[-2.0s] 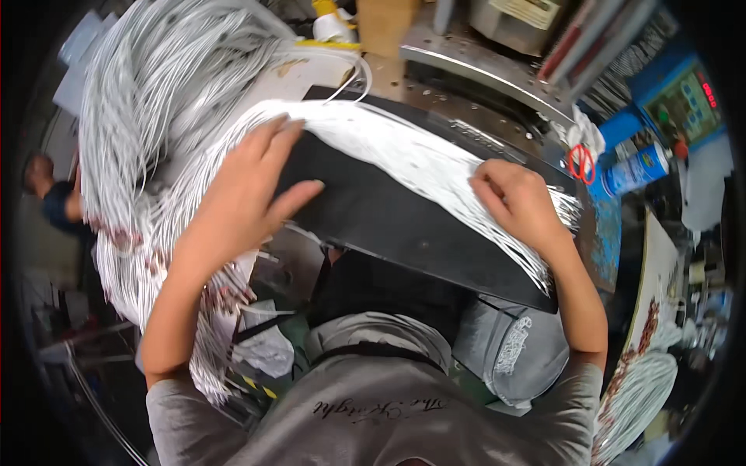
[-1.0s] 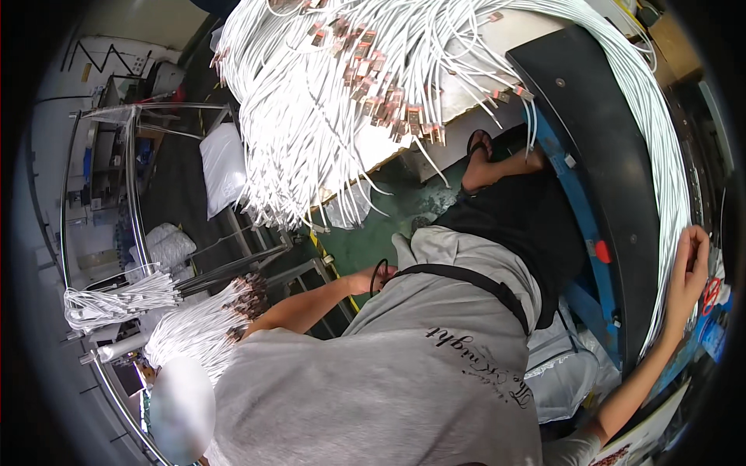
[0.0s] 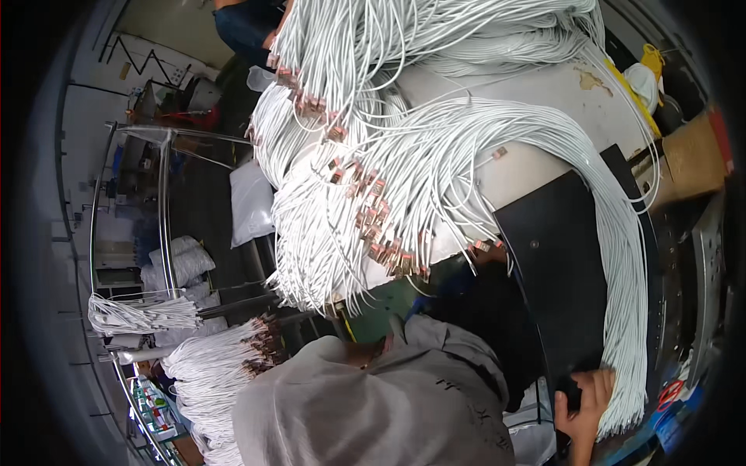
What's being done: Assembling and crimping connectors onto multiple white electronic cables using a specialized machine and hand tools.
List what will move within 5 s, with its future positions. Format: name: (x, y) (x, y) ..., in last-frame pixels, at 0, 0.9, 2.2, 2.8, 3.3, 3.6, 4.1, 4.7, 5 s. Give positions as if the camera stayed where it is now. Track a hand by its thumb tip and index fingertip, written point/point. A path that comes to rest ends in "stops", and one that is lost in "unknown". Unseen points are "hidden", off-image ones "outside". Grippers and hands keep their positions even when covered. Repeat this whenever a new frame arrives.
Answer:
metal connector jig bar: (662, 356) (662, 356) (669, 345) (670, 352) (662, 363) (667, 370) (680, 357) stops
bunch of four white cables: hidden hidden (631, 328) (645, 336) (578, 440) (619, 374) (621, 365) (633, 356) (634, 358)
left hand: (346, 334)/(350, 335) (624, 267)/(630, 246) (623, 319)/(625, 299) (636, 334)/(636, 324) (576, 439)/(569, 437) (617, 396)/(615, 399) (641, 373)/(635, 372) (646, 370)/(639, 366) (645, 371)/(639, 365)
right hand: (559, 397)/(574, 381) (646, 370)/(648, 370) (653, 350)/(660, 353) (652, 355)/(661, 356) (640, 367)/(649, 361) (642, 381)/(646, 372) (650, 369)/(659, 355) (662, 369)/(663, 345) (666, 370)/(668, 347)

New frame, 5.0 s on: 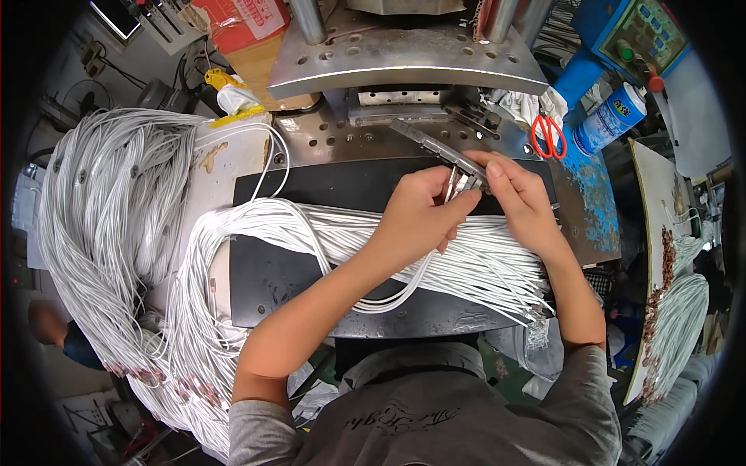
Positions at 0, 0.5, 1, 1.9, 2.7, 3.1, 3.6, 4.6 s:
metal connector jig bar: (443, 150) (461, 153) (466, 156) (484, 171) (459, 185) stops
metal connector jig bar: hidden hidden hidden hidden hidden hidden (439, 129) (432, 145)
bunch of four white cables: (441, 221) (451, 226) (454, 225) (478, 226) (465, 232) stops
white plastic molding runner: hidden hidden hidden hidden hidden hidden (446, 145) (538, 170)
left hand: (475, 199)/(468, 206) (470, 182)/(470, 190) (462, 176)/(462, 185) (449, 169)/(431, 178) (428, 159)/(413, 164) (434, 161)/(420, 165) (397, 129)/(392, 117) (399, 146)/(398, 131)
right hand: (488, 164)/(467, 155) (479, 183)/(472, 155) (485, 180)/(478, 157) (501, 185)/(498, 168) (454, 81)/(455, 62) (477, 79)/(474, 66) (481, 125)/(480, 110) (532, 165)/(536, 155)

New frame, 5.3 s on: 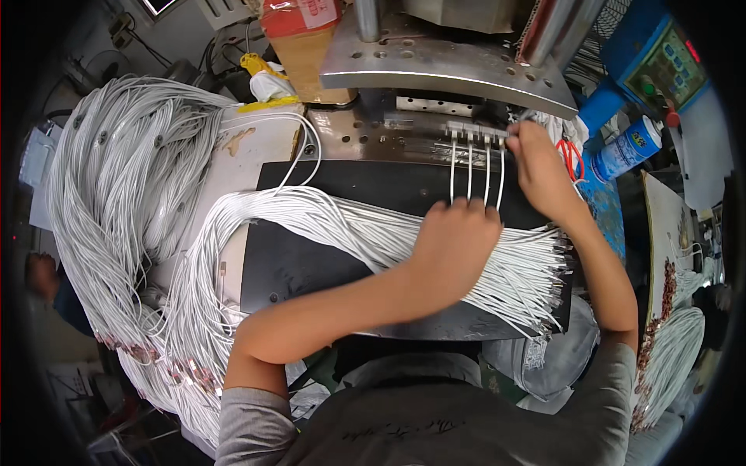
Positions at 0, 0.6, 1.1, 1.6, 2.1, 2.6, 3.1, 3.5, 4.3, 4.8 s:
metal connector jig bar: (464, 155) (464, 155) (464, 155) (464, 155) (464, 155) (464, 155) (464, 155) (464, 155) (448, 156) (500, 173)
bunch of four white cables: (476, 186) (440, 129) (452, 156) stops
bunch of four white cables: hidden hidden hidden hidden hidden hidden hidden hidden (444, 212) (474, 229)
left hand: (493, 230)/(478, 228) (466, 135)/(450, 136) (446, 115)/(436, 86) (398, 291)/(415, 241) (329, 316)/(379, 290) (336, 325)/(377, 298) (323, 208)/(316, 159) (451, 243)/(466, 217) (439, 226)/(433, 211) (485, 236)/(472, 222)
right hand: (512, 142)/(512, 132) (490, 91)/(489, 78) (453, 127)/(452, 98) (507, 279)/(504, 241) (527, 320)/(505, 284) (519, 330)/(507, 290) (527, 278)/(545, 225) (595, 193)/(596, 193) (480, 159)/(485, 144) (514, 190)/(524, 178)

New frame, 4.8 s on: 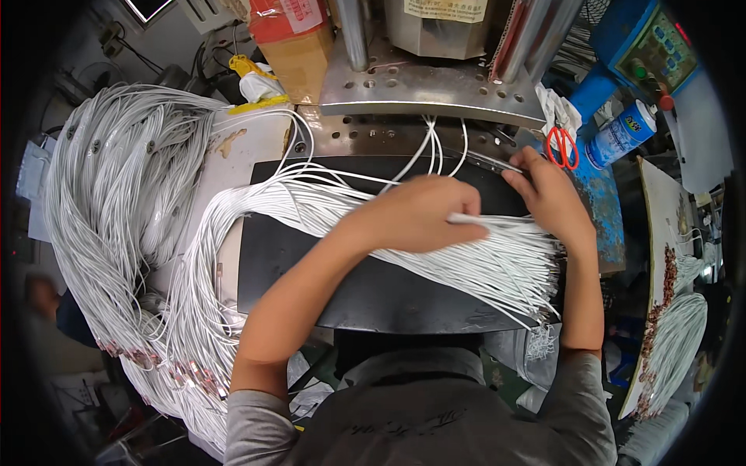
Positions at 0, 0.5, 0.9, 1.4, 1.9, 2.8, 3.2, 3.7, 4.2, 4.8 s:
metal connector jig bar: (490, 162) (492, 170) (525, 139) (478, 160) (475, 151) (478, 148) (480, 164) (493, 154) (493, 159) (495, 152)
bunch of four white cables: (466, 220) (543, 304) (455, 223) (454, 236) (455, 224) (467, 220) (466, 226) (475, 219) (480, 219) (485, 216)
left hand: (478, 227)/(464, 213) (556, 318)/(549, 329) (488, 215)/(493, 214) (501, 211)/(496, 223) (498, 196)/(490, 205) (496, 184)/(489, 192) (495, 192)/(483, 200) (487, 174)/(485, 181) (490, 173)/(486, 186) (483, 165)/(483, 177)
right hand: (506, 180)/(516, 168) (518, 192)/(523, 180) (525, 185)/(518, 177) (503, 185)/(500, 164) (511, 171)/(487, 161) (510, 176)/(496, 162) (499, 190)/(496, 165) (515, 179)/(509, 161) (513, 181)/(510, 163) (518, 176)/(513, 161)

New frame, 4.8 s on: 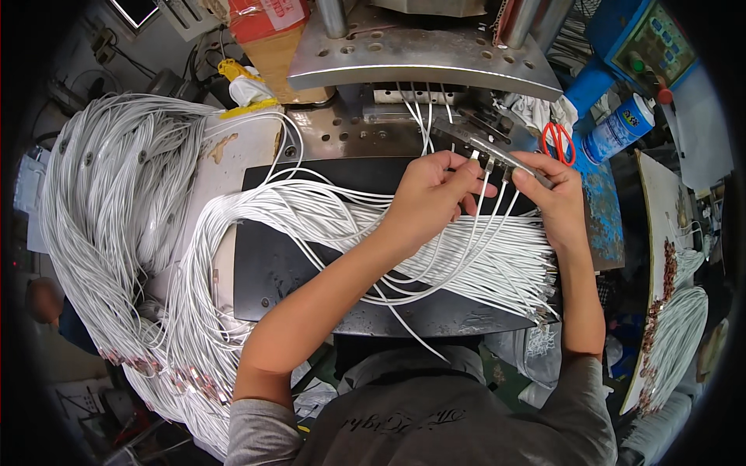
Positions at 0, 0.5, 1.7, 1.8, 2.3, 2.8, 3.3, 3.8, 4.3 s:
metal connector jig bar: (490, 149) (509, 168) (501, 193) stops
bunch of four white cables: (424, 122) (424, 122) (429, 136) (425, 133) (374, 167) (373, 161) (370, 160) stops
bunch of four white cables: (480, 216) (492, 220) (486, 238) stops
left hand: (477, 163)/(477, 176) (473, 168)/(465, 174) (454, 98)/(446, 93) (450, 99)/(442, 95) (357, 135)/(348, 168) (334, 140)/(337, 175) (320, 148)/(332, 186) (315, 152)/(327, 189) (316, 154)/(327, 190)
right hand: (514, 174)/(508, 158) (526, 184)/(523, 166) (486, 81)/(485, 71) (483, 80)/(482, 70) (484, 102)/(483, 98) (431, 190)/(422, 163) (396, 160)/(381, 162) stops

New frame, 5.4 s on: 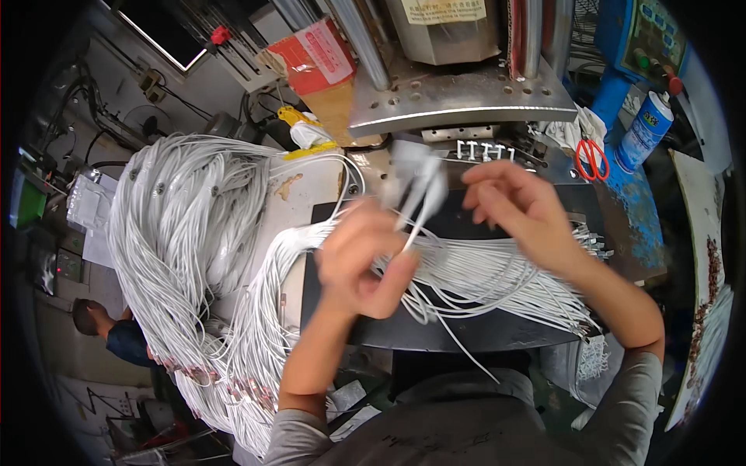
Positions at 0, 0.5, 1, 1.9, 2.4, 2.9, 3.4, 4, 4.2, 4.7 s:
metal connector jig bar: hidden (529, 210) (519, 166) hidden hidden hidden hidden hidden hidden hidden
bunch of four white cables: (402, 221) (328, 165) stops
bunch of four white cables: (513, 274) (533, 254) (518, 217) (472, 179) stops
white plastic molding runner: (485, 151) (485, 151) (485, 151) (485, 151) (485, 151) (485, 151) (485, 151) (485, 151) (485, 151) (484, 174)
left hand: (402, 242)/(398, 249) (478, 245)/(480, 230) (532, 250)/(523, 248) (475, 146)/(461, 130) (463, 138)/(453, 114) (450, 221)/(435, 175) (369, 341)/(405, 300) (371, 340)/(408, 302) (391, 340)/(413, 296) (466, 263)/(476, 238)
right hand: (479, 200)/(474, 193) (569, 224)/(570, 211) (550, 173)/(549, 163) (491, 124)/(486, 110) (471, 146)/(471, 125) (526, 205)/(514, 175) (569, 334)/(544, 295) (565, 334)/(545, 297) (556, 318)/(550, 269) (515, 195)/(516, 184)

